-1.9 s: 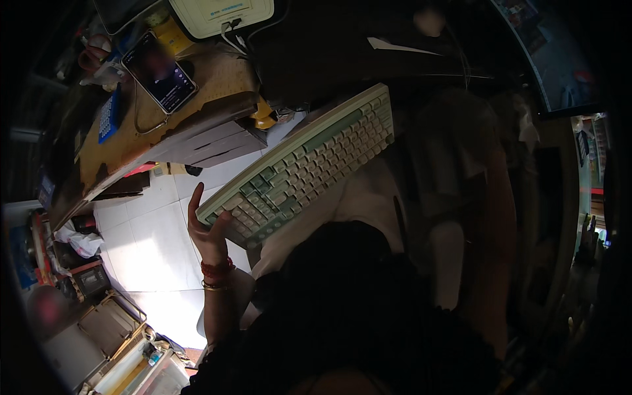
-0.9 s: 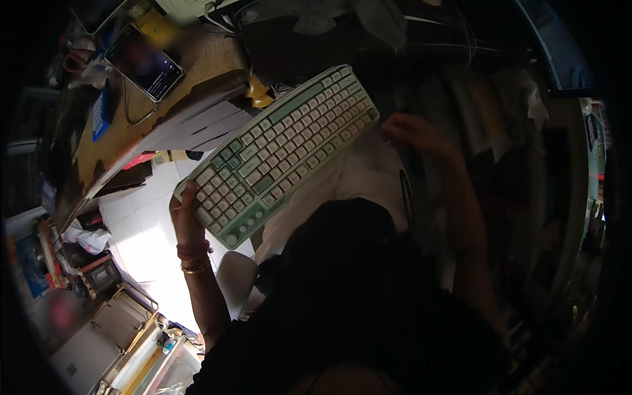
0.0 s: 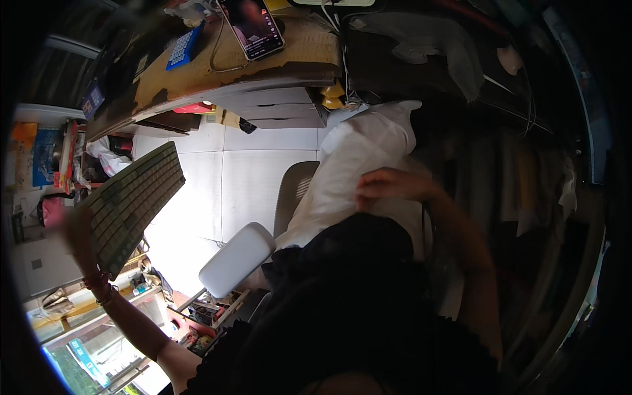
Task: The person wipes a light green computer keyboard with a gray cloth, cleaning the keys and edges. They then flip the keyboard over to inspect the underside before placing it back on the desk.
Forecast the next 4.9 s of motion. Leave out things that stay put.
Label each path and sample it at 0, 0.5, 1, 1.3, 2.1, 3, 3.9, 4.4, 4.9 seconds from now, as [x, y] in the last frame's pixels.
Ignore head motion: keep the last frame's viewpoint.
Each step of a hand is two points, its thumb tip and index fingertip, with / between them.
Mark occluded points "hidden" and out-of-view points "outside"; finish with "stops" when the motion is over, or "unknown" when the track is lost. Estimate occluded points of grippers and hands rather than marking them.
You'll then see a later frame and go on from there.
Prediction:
light green keyboard: [133, 202] [167, 199] [193, 212] [176, 196] [184, 180] [174, 181] [178, 181] [171, 173] [167, 176]
left hand: [83, 205]/[75, 202] [139, 216]/[130, 209] [221, 260]/[192, 237] [170, 235]/[170, 221] [174, 213]/[172, 199] [153, 196]/[151, 185] [154, 187]/[156, 179] [144, 181]/[146, 175] [140, 183]/[143, 178]
right hand: [365, 182]/[359, 187] [248, 155]/[256, 154] [209, 226]/[203, 191] [201, 208]/[187, 168] [196, 195]/[203, 159] [184, 211]/[190, 181] [183, 214]/[191, 195] [174, 209]/[182, 190] [174, 208]/[179, 190]

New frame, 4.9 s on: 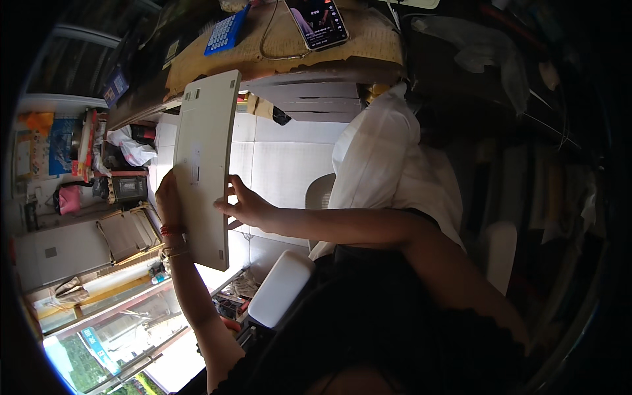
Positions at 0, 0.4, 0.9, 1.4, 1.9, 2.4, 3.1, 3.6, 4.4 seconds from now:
left hand: [172, 175]/[175, 168] [173, 176]/[177, 169] [173, 177]/[176, 169] [174, 174]/[177, 166] [175, 173]/[177, 166] [176, 177]/[179, 171] [176, 170]/[181, 168] [186, 166]/[200, 179] [185, 160]/[199, 172]
right hand: [215, 204]/[220, 184] [215, 205]/[220, 184] [214, 205]/[219, 184] [216, 204]/[222, 183] [217, 203]/[221, 180] [218, 203]/[221, 183] [219, 201]/[223, 177] [217, 206]/[221, 180] [228, 192]/[230, 173]

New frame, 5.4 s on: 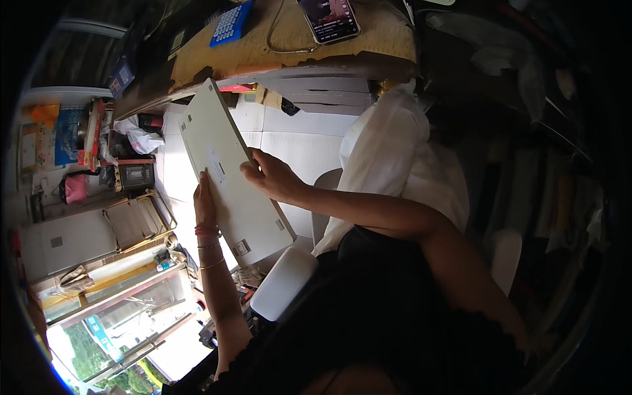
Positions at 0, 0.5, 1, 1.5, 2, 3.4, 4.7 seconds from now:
light green keyboard: [229, 173] [234, 170] [240, 173] [233, 163] [204, 124] [207, 97] [211, 99]
left hand: [199, 172]/[214, 174] [202, 171]/[219, 169] [208, 173]/[222, 170] [202, 170]/[217, 162] [179, 147]/[191, 140] [176, 123]/[187, 119] [180, 122]/[191, 116]
right hand: [240, 167]/[248, 165] [246, 155]/[252, 154] [250, 153]/[251, 147] [241, 147]/[243, 135] [337, 158]/[332, 142] [235, 121]/[238, 128] [237, 121]/[239, 132]

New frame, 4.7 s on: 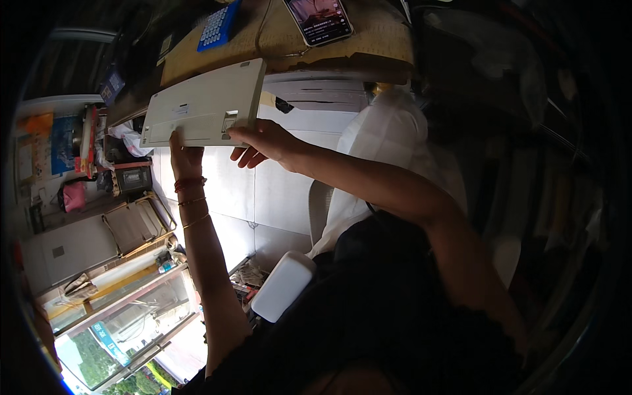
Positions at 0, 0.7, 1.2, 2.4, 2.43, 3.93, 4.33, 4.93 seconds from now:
light green keyboard: [202, 107] [199, 107] [206, 105] [224, 225] [224, 228] [274, 219] [390, 176] [417, 173]
left hand: [173, 130]/[184, 123] [168, 131]/[179, 125] [172, 128]/[185, 123] [176, 188]/[188, 194] [171, 191]/[185, 200] [194, 165]/[211, 189] [258, 184]/[283, 155] [317, 147]/[327, 151]
right hand: [229, 131]/[232, 140] [230, 136]/[231, 147] [230, 130]/[232, 143] [298, 154]/[274, 140] [299, 153]/[280, 133] [377, 145]/[368, 123] [504, 170]/[496, 155] [506, 180]/[493, 172]

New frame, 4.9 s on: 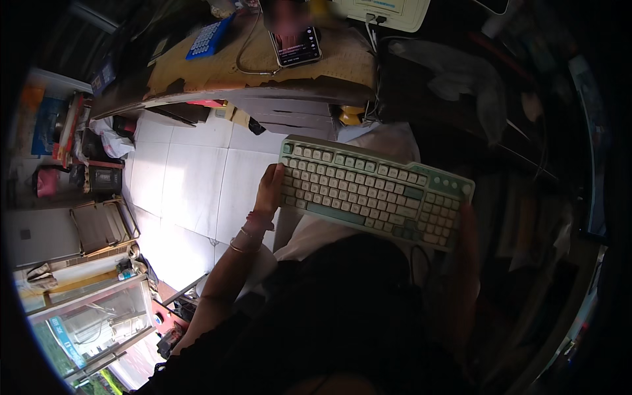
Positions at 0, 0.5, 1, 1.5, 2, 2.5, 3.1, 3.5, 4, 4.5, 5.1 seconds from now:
light green keyboard: [375, 195] [381, 193] [369, 194] [359, 176] [354, 151] [354, 155] [380, 138] [450, 128] [459, 106] [469, 109] [461, 109]
gray cloth: [462, 77] [462, 77] [462, 77] [462, 77] [462, 77] [444, 64] [492, 159] [505, 211] [502, 202] [512, 197] [487, 189]
left hand: [281, 163]/[290, 170] [289, 165]/[290, 181] [269, 171]/[286, 177] [242, 158]/[256, 160] [232, 160]/[252, 154] [239, 169]/[257, 161] [268, 140]/[290, 135] [370, 83]/[390, 94] [392, 63]/[396, 64] [404, 129]/[397, 79] [380, 124]/[393, 94]
right hand: [467, 202]/[453, 197] [467, 194]/[453, 193] [469, 186]/[450, 185] [478, 176]/[462, 151] [462, 139]/[464, 124] [451, 91]/[452, 78] [517, 224]/[515, 208] [525, 216]/[515, 206] [522, 209]/[514, 196] [536, 200]/[525, 186] [511, 190]/[497, 176]

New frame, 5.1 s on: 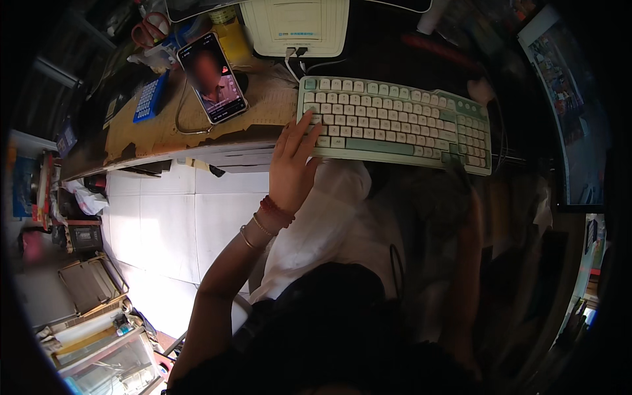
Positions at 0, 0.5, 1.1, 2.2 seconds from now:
light green keyboard: [397, 123] [403, 127] [387, 128] [379, 121]
gray cloth: [444, 193] [436, 182] [417, 182] [435, 95]
left hand: [316, 158]/[321, 127] [317, 155]/[333, 132] [305, 177]/[314, 149] [325, 163]/[312, 122]
right hand: [470, 186]/[454, 176] [458, 163]/[435, 157] [438, 152]/[418, 152] [426, 103]/[429, 81]

